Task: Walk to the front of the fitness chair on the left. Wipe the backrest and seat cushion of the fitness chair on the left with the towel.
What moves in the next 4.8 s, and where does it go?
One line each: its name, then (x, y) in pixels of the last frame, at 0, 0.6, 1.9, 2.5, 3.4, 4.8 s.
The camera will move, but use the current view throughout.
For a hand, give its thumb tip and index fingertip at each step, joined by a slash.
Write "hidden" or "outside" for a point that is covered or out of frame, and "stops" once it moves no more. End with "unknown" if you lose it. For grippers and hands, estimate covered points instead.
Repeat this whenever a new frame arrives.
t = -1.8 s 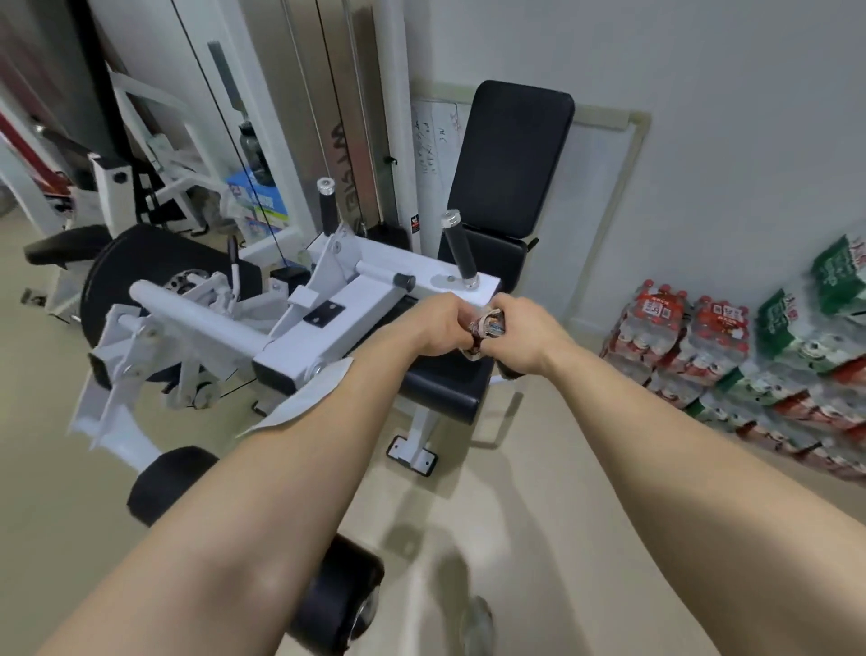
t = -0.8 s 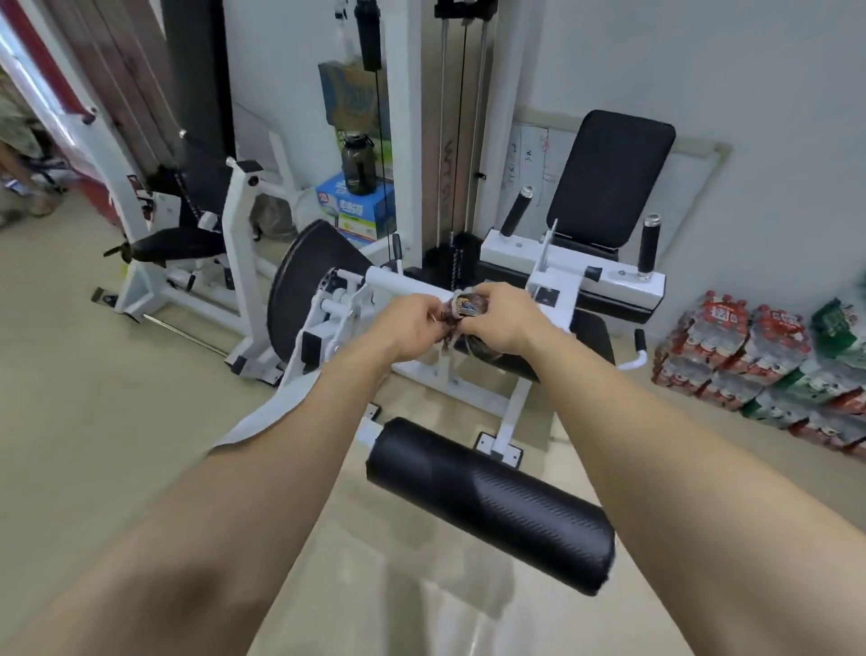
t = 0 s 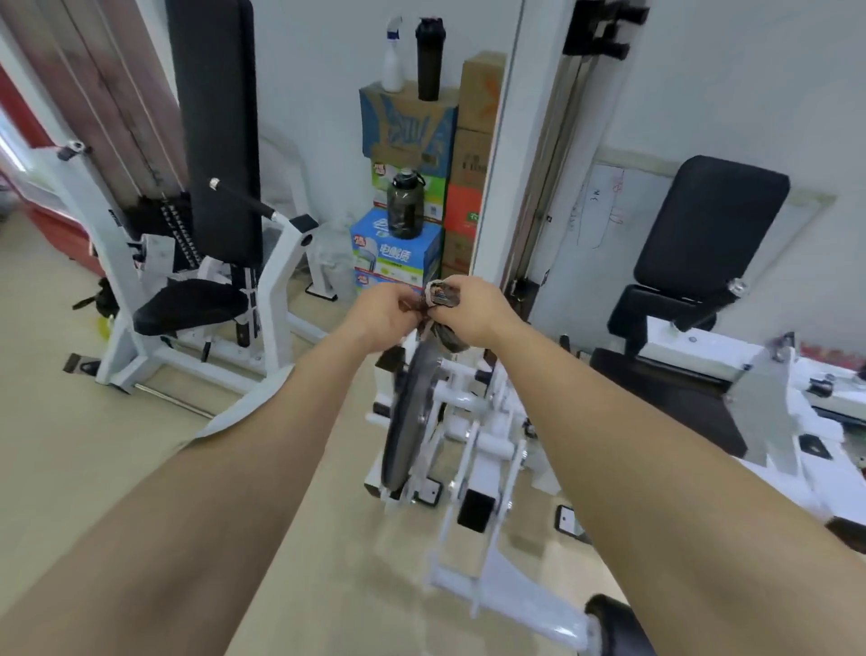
brown patterned towel: (441, 300) (202, 197) (183, 47) (195, 66) (169, 35) outside
left hand: (416, 319)/(425, 319) (182, 201)/(181, 201) (152, 54)/(162, 50) (159, 57)/(164, 54) (155, 50)/(160, 47) (166, 4)/(172, 3)
right hand: (431, 311)/(432, 298) (192, 195)/(201, 197) (180, 44)/(191, 37) (200, 90)/(186, 68) (185, 49)/(171, 28) outside

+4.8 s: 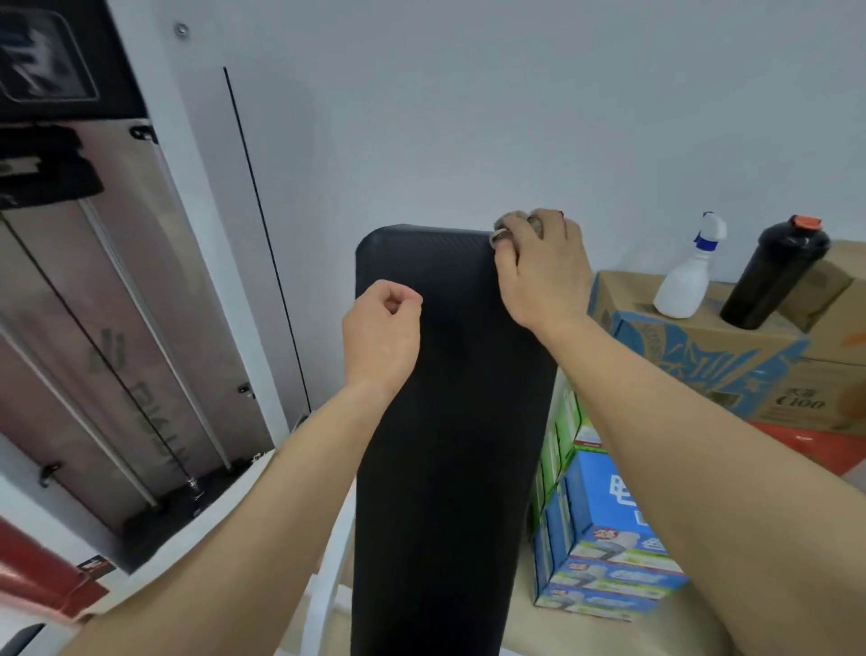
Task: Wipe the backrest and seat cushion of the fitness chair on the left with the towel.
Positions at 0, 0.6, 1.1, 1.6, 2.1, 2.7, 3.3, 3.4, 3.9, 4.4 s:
brown patterned towel: (511, 226) (362, 211) (400, 220) (438, 229) (557, 252) (548, 387) (522, 319) (522, 337) (489, 299) (456, 490)
left hand: (404, 297)/(419, 294) (314, 308)/(326, 306) (271, 394)/(282, 391) (370, 270)/(383, 272) (441, 323)/(454, 324) (455, 384)/(466, 382) (420, 388)/(434, 382) (411, 401)/(424, 394) (413, 387)/(427, 381) (391, 438)/(402, 434)
right hand: (511, 236)/(510, 224) (350, 253)/(368, 253) (350, 431)/(350, 416) (451, 221)/(453, 223) (570, 261)/(569, 245) (554, 388)/(565, 374) (507, 321)/(533, 299) (507, 340)/(537, 315) (508, 311)/(504, 288) (473, 496)/(457, 481)

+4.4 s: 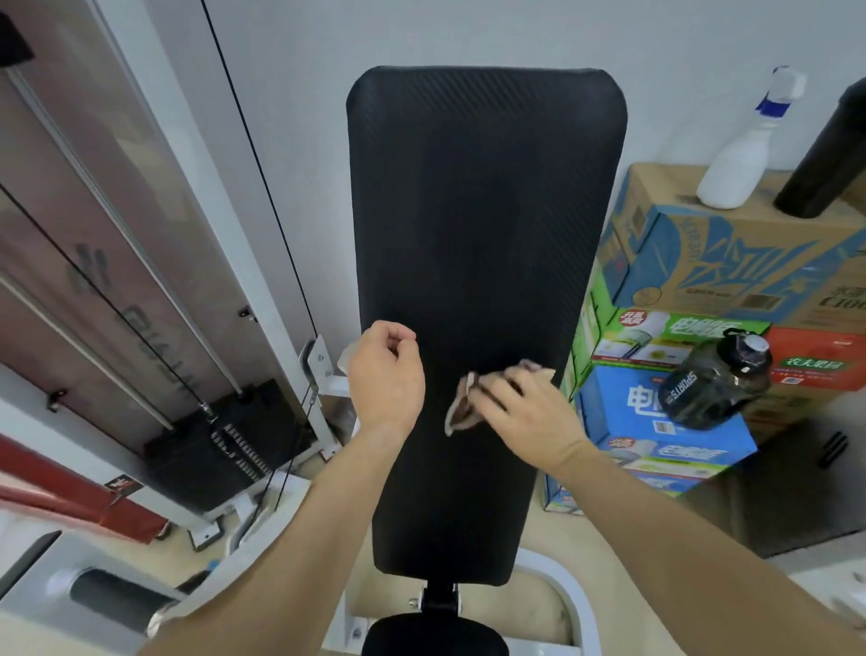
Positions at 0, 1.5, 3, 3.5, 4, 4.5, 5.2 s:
brown patterned towel: (476, 395) (382, 355) (462, 489) (464, 488) (485, 482) (484, 550) (382, 563)
left hand: (403, 337)/(415, 331) (344, 441)/(355, 435) (420, 498)/(431, 495) (439, 519)/(452, 517) (428, 541)/(439, 536) (433, 572)/(443, 567) (393, 570)/(398, 565)
right hand: (495, 400)/(477, 385) (408, 362)/(390, 341) (479, 479)/(461, 460) (488, 486)/(472, 466) (508, 480)/(497, 457) (510, 556)/(493, 535) (397, 585)/(406, 553)

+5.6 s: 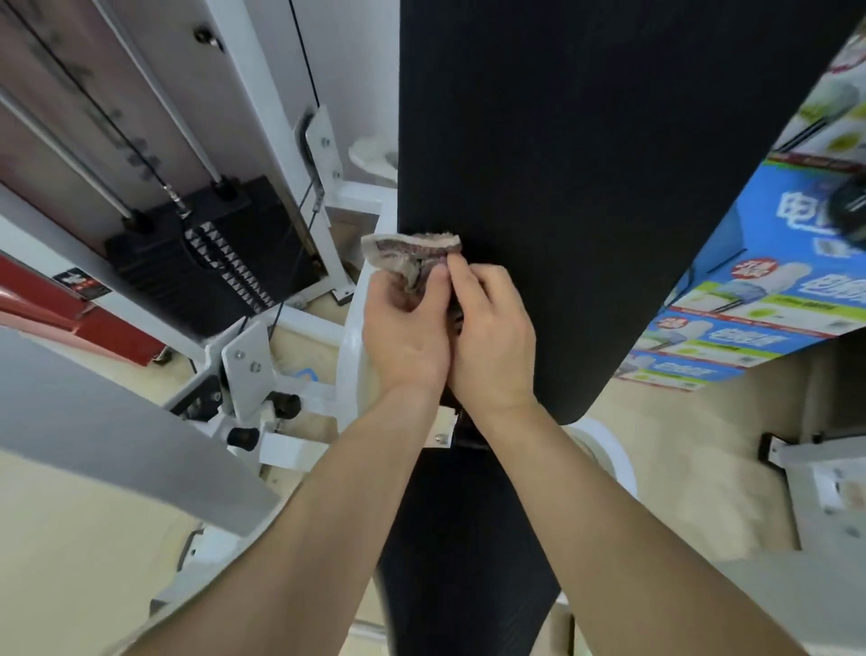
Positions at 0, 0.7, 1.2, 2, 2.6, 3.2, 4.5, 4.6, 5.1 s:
brown patterned towel: (411, 257) (419, 352) (534, 145) outside outside outside hidden hidden hidden
left hand: (442, 262)/(434, 278) (443, 357)/(451, 364) (559, 187)/(578, 205) outside outside (725, 79)/(779, 1) unknown
right hand: (449, 286)/(442, 265) (465, 392)/(450, 344) (606, 170)/(593, 129) outside outside outside unknown

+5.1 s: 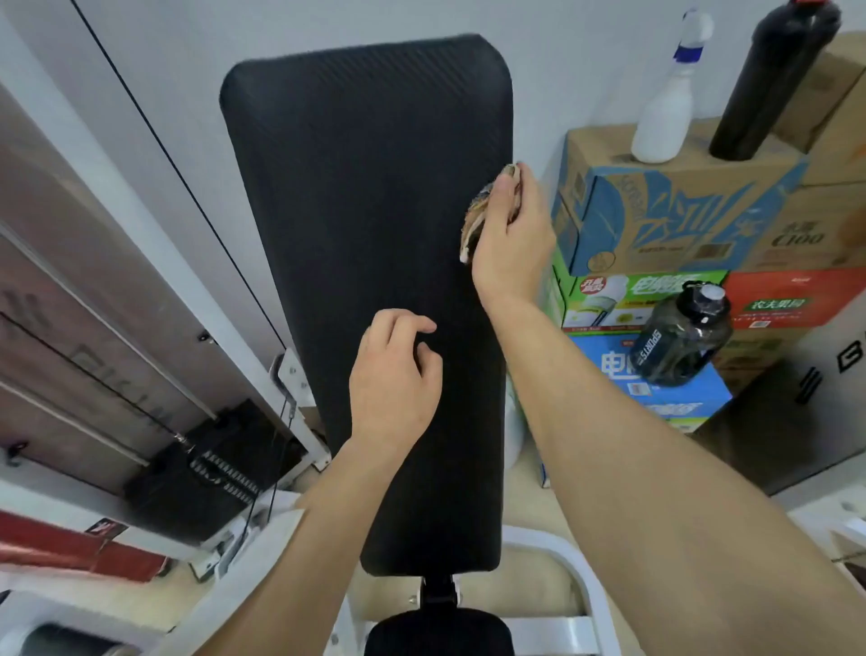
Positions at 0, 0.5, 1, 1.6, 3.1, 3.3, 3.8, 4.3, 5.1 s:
brown patterned towel: (483, 214) (488, 374) (491, 486) (494, 526) (415, 587) (402, 589) (367, 582) (355, 540) (349, 531)
left hand: (421, 344)/(429, 324) (429, 435)/(438, 424) (436, 517)/(446, 511) (449, 583)/(458, 576) (416, 595)/(419, 581) (408, 597)/(407, 582) (374, 588)/(373, 575) (345, 531)/(342, 519) (333, 515)/(347, 534)
right hand: (508, 177)/(514, 169) (522, 345)/(498, 344) (512, 454)/(491, 456) (514, 492)/(493, 498) (422, 605)/(413, 588) (413, 603)/(407, 585) (384, 598)/(383, 580) (397, 584)/(384, 580) (384, 522)/(368, 513)

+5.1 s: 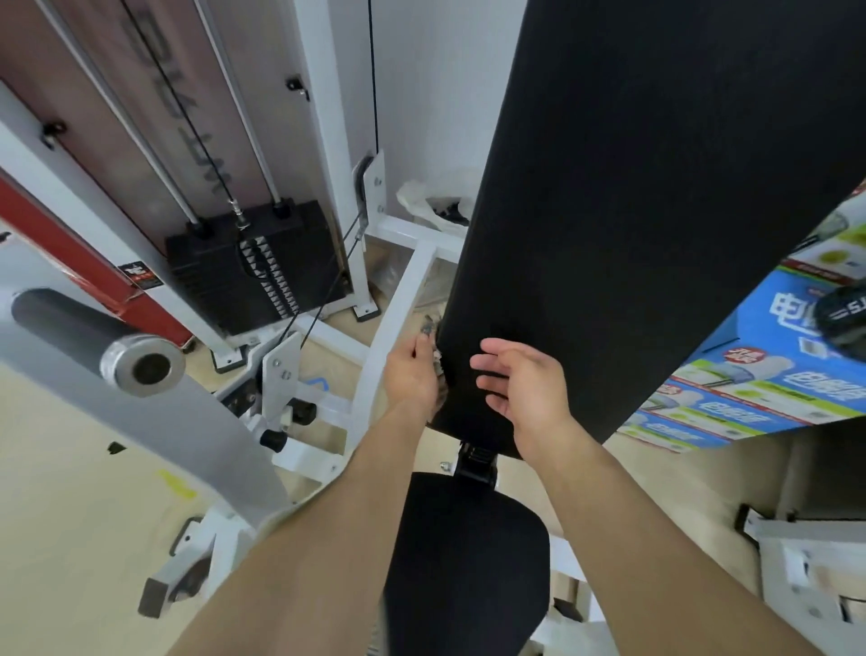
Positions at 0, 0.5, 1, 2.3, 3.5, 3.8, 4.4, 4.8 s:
brown patterned towel: (436, 358) (464, 240) (496, 60) outside hidden hidden hidden hidden
left hand: (420, 333)/(434, 360) (450, 226)/(469, 255) (485, 76)/(516, 98) outside unknown
right hand: (503, 358)/(483, 340) (536, 274)/(518, 248) (611, 147)/outside unknown

